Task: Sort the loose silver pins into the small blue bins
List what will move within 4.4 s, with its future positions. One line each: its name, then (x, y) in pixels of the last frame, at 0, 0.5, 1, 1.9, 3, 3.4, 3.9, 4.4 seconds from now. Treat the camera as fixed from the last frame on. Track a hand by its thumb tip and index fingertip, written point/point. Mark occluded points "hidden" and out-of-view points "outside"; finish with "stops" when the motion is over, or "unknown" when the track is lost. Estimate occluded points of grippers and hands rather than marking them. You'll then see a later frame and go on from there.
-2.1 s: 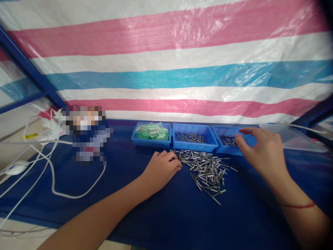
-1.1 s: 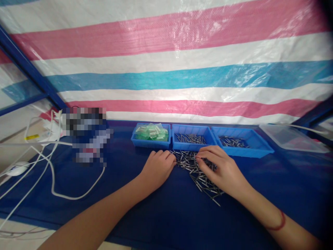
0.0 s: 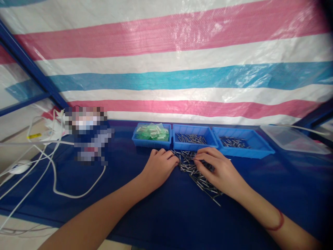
left hand: (178, 163)/(177, 164) (178, 164)/(179, 164) (184, 164)/(185, 165) (188, 164)/(189, 164) (181, 168)/(183, 163) (182, 167)/(180, 167) (184, 162)/(186, 164) (188, 164)/(187, 163)
right hand: (198, 162)/(193, 162) (196, 163)/(192, 164) (191, 171)/(187, 170) (191, 170)/(187, 172) (238, 137)/(240, 134) (214, 149)/(211, 147) (193, 169)/(189, 169) (192, 169)/(188, 171)

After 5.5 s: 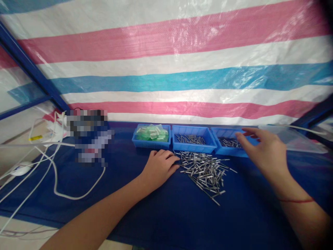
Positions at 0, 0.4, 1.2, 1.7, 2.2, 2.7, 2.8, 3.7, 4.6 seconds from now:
silver pin: hidden hidden (189, 162) (188, 161) (190, 161) (239, 135) hidden hidden hidden
left hand: (179, 166)/(181, 161) (179, 165)/(178, 166) (188, 163)/(191, 161) (187, 163)/(190, 164) (185, 162)/(187, 162) (184, 171)/(185, 161) (183, 170)/(184, 163) (185, 169)/(184, 168) (186, 163)/(190, 165)
right hand: (240, 134)/(240, 131) (208, 152)/(205, 148) (186, 172)/(184, 173) (187, 171)/(184, 173) (195, 163)/(194, 165) (242, 136)/(245, 137) (242, 137)/(244, 137) (200, 159)/(197, 159) (190, 171)/(185, 166)

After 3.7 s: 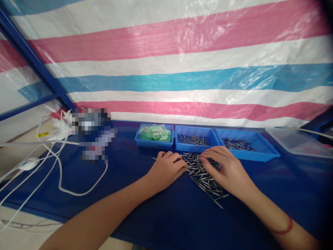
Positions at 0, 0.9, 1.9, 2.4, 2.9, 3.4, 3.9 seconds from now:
left hand: (188, 170)/(186, 169) (189, 164)/(192, 165) (195, 172)/(195, 171) (191, 167)/(191, 162) (186, 170)/(186, 166) (186, 164)/(186, 164) (191, 172)/(190, 167)
right hand: (203, 160)/(200, 160) (192, 172)/(187, 166) (197, 167)/(193, 167) (200, 164)/(198, 165) (242, 141)/(244, 140) (193, 168)/(190, 166) (193, 170)/(189, 172)

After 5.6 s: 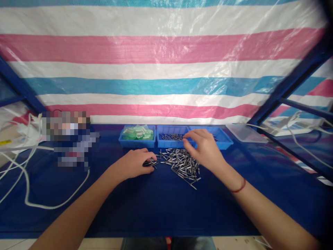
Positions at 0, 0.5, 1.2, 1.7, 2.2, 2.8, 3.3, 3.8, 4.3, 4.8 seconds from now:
pile of silver pins: (183, 164) (171, 163) (173, 168) (177, 170) (170, 169) (170, 165) (174, 158) (171, 156) (171, 162) (171, 162)
left hand: (153, 168)/(157, 162) (164, 164)/(164, 161) (170, 171)/(170, 156) (183, 194)/(177, 159) (175, 179)/(171, 156) (173, 175)/(170, 155) (174, 172)/(178, 164) (182, 186)/(183, 175) (168, 156)/(171, 158) (167, 154)/(168, 155)
right hand: (185, 141)/(184, 140) (167, 165)/(167, 163) (171, 179)/(167, 159) (185, 179)/(184, 158) (170, 166)/(167, 160) (167, 164)/(165, 163) (166, 186)/(163, 174) (171, 192)/(167, 179) (173, 158)/(170, 158) (171, 159)/(169, 164)

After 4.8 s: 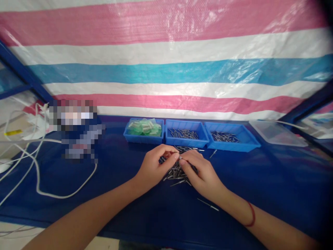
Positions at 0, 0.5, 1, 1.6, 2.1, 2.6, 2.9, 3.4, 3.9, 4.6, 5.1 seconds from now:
silver pin: (180, 156) (180, 153) (207, 131) hidden hidden hidden hidden hidden hidden hidden hidden
silver pin: (208, 204) (208, 204) (208, 204) (209, 198) (201, 186) (176, 156) (180, 157) (182, 160) (201, 140) hidden hidden
silver pin: (213, 154) (213, 154) (213, 154) (213, 154) (213, 154) (213, 154) (213, 154) (213, 154) (212, 155) (210, 155) (203, 156)
left hand: (177, 156)/(178, 156) (176, 154)/(177, 154) (178, 162)/(178, 148) (201, 207)/(207, 201) (195, 186)/(194, 185) (175, 156)/(177, 148) (178, 157)/(179, 159) (179, 158)/(180, 159) (178, 158)/(181, 149) (180, 166)/(184, 164) (186, 175)/(190, 167)
right hand: (182, 162)/(179, 167) (185, 157)/(183, 157) (214, 135)/(212, 136) (219, 131)/(219, 126) (193, 156)/(190, 155) (184, 163)/(179, 162) (183, 162)/(178, 161) (185, 162)/(184, 163) (207, 145)/(204, 146) (214, 155)/(212, 156) (204, 161)/(206, 165)

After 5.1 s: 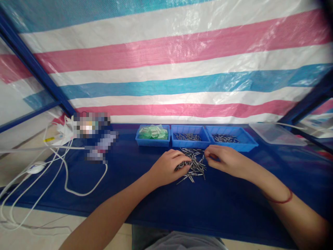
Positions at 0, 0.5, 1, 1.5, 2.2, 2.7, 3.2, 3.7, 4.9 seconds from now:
silver pin: (205, 154) (192, 161) (187, 161) (189, 155) hidden hidden hidden hidden hidden
silver pin: hidden hidden hidden hidden hidden hidden (189, 159) (187, 156) (208, 140)
left hand: (191, 169)/(194, 163) (201, 171)/(202, 170) (194, 166)/(194, 166) (187, 160)/(190, 157) (191, 174)/(190, 175) (192, 172)/(190, 171) (187, 160)/(186, 160) (185, 155)/(184, 153) (185, 159)/(185, 158)
right hand: (207, 159)/(208, 162) (196, 162)/(200, 167) (191, 166)/(189, 165) (197, 155)/(193, 154) (206, 144)/(205, 142) (196, 155)/(193, 155) (195, 158)/(192, 159) (190, 159)/(188, 162) (211, 142)/(211, 147)

